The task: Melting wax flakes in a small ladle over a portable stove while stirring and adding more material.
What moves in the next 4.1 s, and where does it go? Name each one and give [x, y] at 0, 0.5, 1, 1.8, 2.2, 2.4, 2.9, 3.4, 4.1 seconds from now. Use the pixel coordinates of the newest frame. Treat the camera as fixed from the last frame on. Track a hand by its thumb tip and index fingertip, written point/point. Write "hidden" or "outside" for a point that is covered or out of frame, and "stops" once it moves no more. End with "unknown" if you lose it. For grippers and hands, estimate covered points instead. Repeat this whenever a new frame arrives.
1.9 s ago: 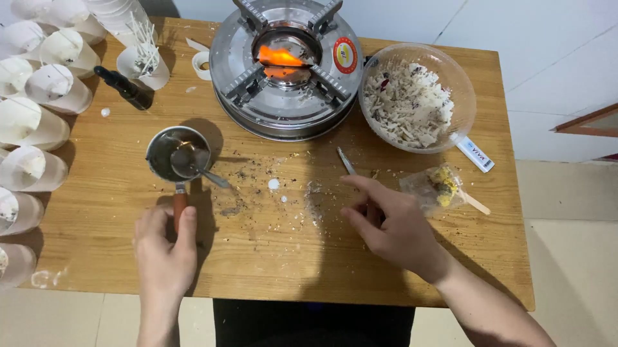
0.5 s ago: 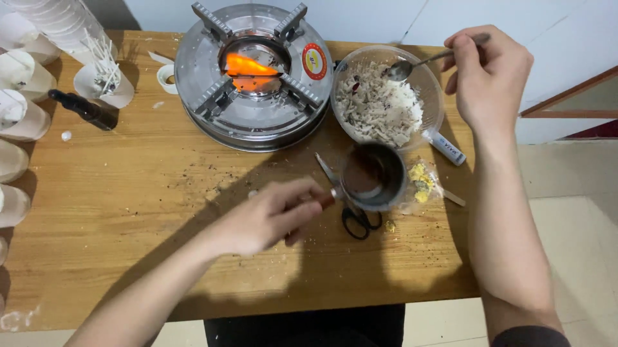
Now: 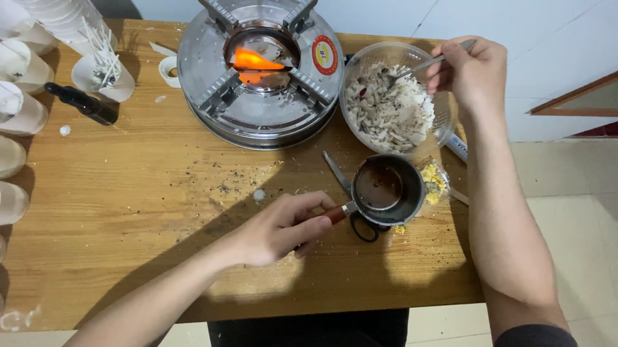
small metal ladle with wooden handle: [384, 191] [378, 179] [369, 165] [372, 170] [376, 178] [376, 179] [375, 177] [372, 172] [365, 158]
metal spoon: [428, 64] [430, 63] [444, 78] [460, 64] [419, 68] [410, 73] [425, 69] [445, 92] [410, 138]
left hand: [331, 221]/[333, 231] [327, 213]/[329, 223] [321, 202]/[322, 214] [323, 208]/[324, 219] [326, 211]/[326, 224] [327, 211]/[327, 224] [328, 212]/[326, 225] [326, 207]/[324, 221] [317, 200]/[322, 210]
right hand: [445, 47]/[432, 55] [452, 49]/[437, 56] [479, 38]/[465, 56] [498, 27]/[484, 39] [441, 46]/[426, 60] [425, 49]/[414, 66] [444, 48]/[434, 61] [478, 47]/[464, 69] [415, 133]/[419, 127]

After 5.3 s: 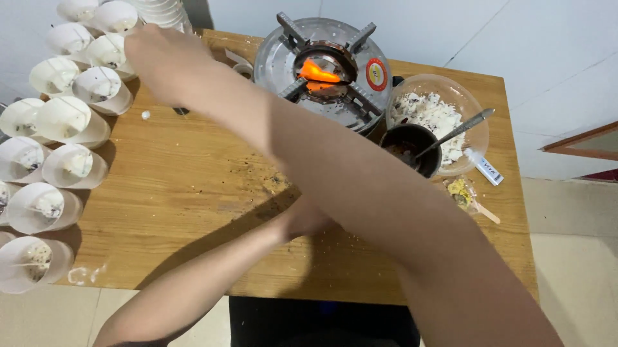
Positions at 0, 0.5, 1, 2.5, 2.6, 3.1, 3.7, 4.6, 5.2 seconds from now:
small metal ladle with wooden handle: [409, 151] [409, 155] [402, 151] [402, 151] [403, 151] [402, 150] [410, 149] [409, 159] [397, 140]
metal spoon: [448, 136] [443, 142] [436, 135] [436, 137] [436, 137] [436, 135] [452, 135] [447, 143] [433, 122]
dropper with black cap: hidden hidden [296, 49] [451, 109] [451, 109] [452, 108] [227, 57] [166, 68] [183, 84]
left hand: [357, 190]/[348, 209] [362, 189]/[357, 204] [364, 184]/[368, 190] [365, 186]/[366, 193] [365, 186]/[366, 193] [365, 186]/[366, 192] [367, 189]/[372, 193] [354, 196]/[352, 209] [361, 177]/[365, 183]
right hand: [174, 66]/[154, 69] [183, 62]/[166, 63] [314, 37]/[355, 51] [465, 105]/[469, 103] [465, 105]/[469, 103] [466, 102]/[471, 98] [231, 45]/[228, 54] [183, 65]/[179, 71] [418, 29]/[438, 5]

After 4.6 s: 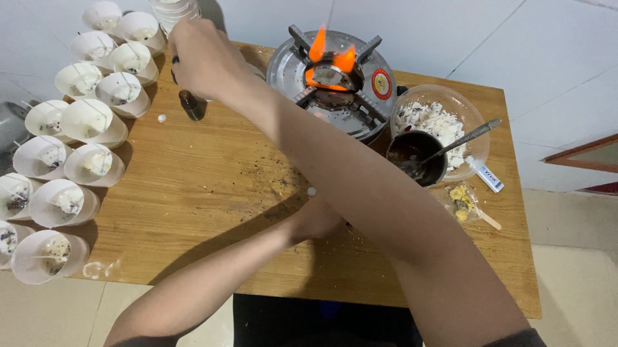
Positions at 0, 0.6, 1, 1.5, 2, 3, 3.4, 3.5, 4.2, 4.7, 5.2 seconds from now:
small metal ladle with wooden handle: [415, 160] [404, 141] [388, 109] [363, 74] [341, 69] [336, 69] [340, 71] [340, 70] [333, 67] stops
metal spoon: [454, 145] [440, 123] [427, 87] [397, 43] [380, 53] [375, 55] [382, 49] [375, 58] [374, 36] [369, 53] [377, 52]
dropper with black cap: [177, 69] [193, 85] stops
left hand: [361, 197]/[359, 209] [369, 177]/[372, 183] [352, 147]/[361, 150] [330, 115]/[341, 104] [311, 113]/[324, 115] [309, 115]/[320, 113] [311, 115]/[322, 111] [312, 116]/[323, 111] [312, 116]/[316, 107] stops
right hand: [193, 67]/[190, 72] [428, 32]/[448, 9] [452, 70]/[454, 43] [426, 43]/[409, 44] [395, 46]/[380, 53] [381, 35]/[372, 50] [390, 33]/[381, 47] [382, 40]/[374, 52] [388, 25]/[377, 37] [379, 35]/[369, 49] [386, 32]/[374, 48]

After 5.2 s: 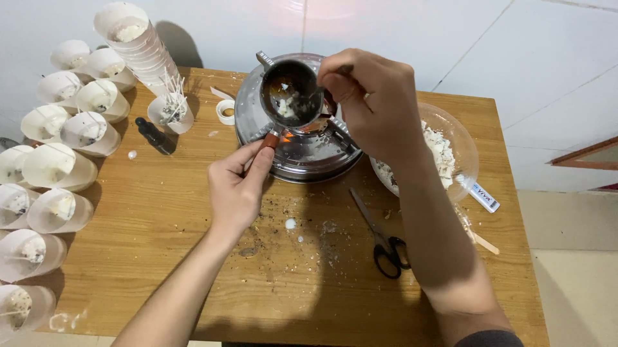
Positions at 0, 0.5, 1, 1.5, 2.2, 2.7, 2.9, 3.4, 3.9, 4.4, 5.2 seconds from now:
metal spoon: [323, 87] [327, 69] [323, 79] [323, 76] [327, 89] [328, 77] [327, 77] [324, 76] [322, 79] [325, 77] [310, 89]
right hand: [327, 67]/[321, 82] [340, 58]/[332, 73] [330, 63]/[326, 83] [329, 63]/[324, 78] [331, 67]/[325, 82] [335, 59]/[331, 75] [334, 58]/[330, 74] [329, 66]/[323, 74] [330, 74]/[320, 83] [333, 75]/[325, 83] [325, 83]/[312, 99]

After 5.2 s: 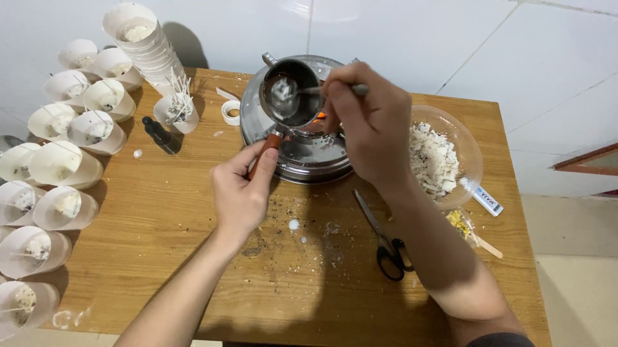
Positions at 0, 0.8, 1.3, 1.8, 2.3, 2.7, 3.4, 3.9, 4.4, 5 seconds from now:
small metal ladle with wooden handle: [291, 95] [292, 97] [294, 97] [295, 99] [288, 97] [290, 98] [298, 101] [302, 102] [297, 100] [292, 97]
metal spoon: [319, 91] [324, 99] [327, 84] [326, 87] [306, 120] [321, 96] [336, 94] [330, 101] [324, 104] [327, 98]
right hand: [333, 85]/[320, 100] [327, 95]/[324, 102] [341, 87]/[328, 90] [341, 85]/[329, 87] [316, 126]/[306, 127] [343, 87]/[332, 93] [356, 91]/[341, 101] [348, 91]/[331, 101] [347, 101]/[328, 106] [347, 82]/[335, 94]

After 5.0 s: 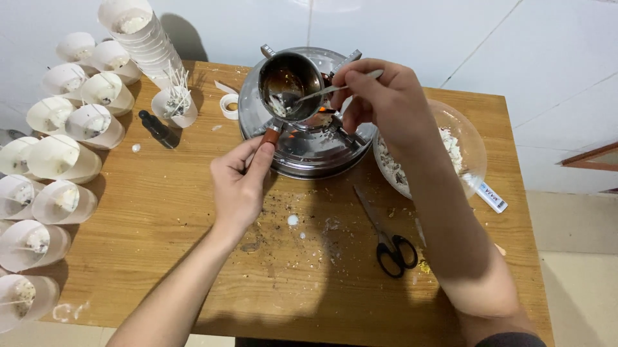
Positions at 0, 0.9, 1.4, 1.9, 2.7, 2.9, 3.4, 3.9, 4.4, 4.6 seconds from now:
metal spoon: [326, 91] [329, 84] [337, 88] [336, 90] [331, 102] stops
right hand: [346, 73]/[334, 86] [359, 86]/[339, 93] [360, 85]/[344, 96] [363, 89]/[343, 100] [354, 96]/[337, 104] [349, 99]/[336, 107] [357, 101]/[337, 112] [353, 97]/[338, 107] [357, 98]/[339, 109] [360, 98]/[339, 109]

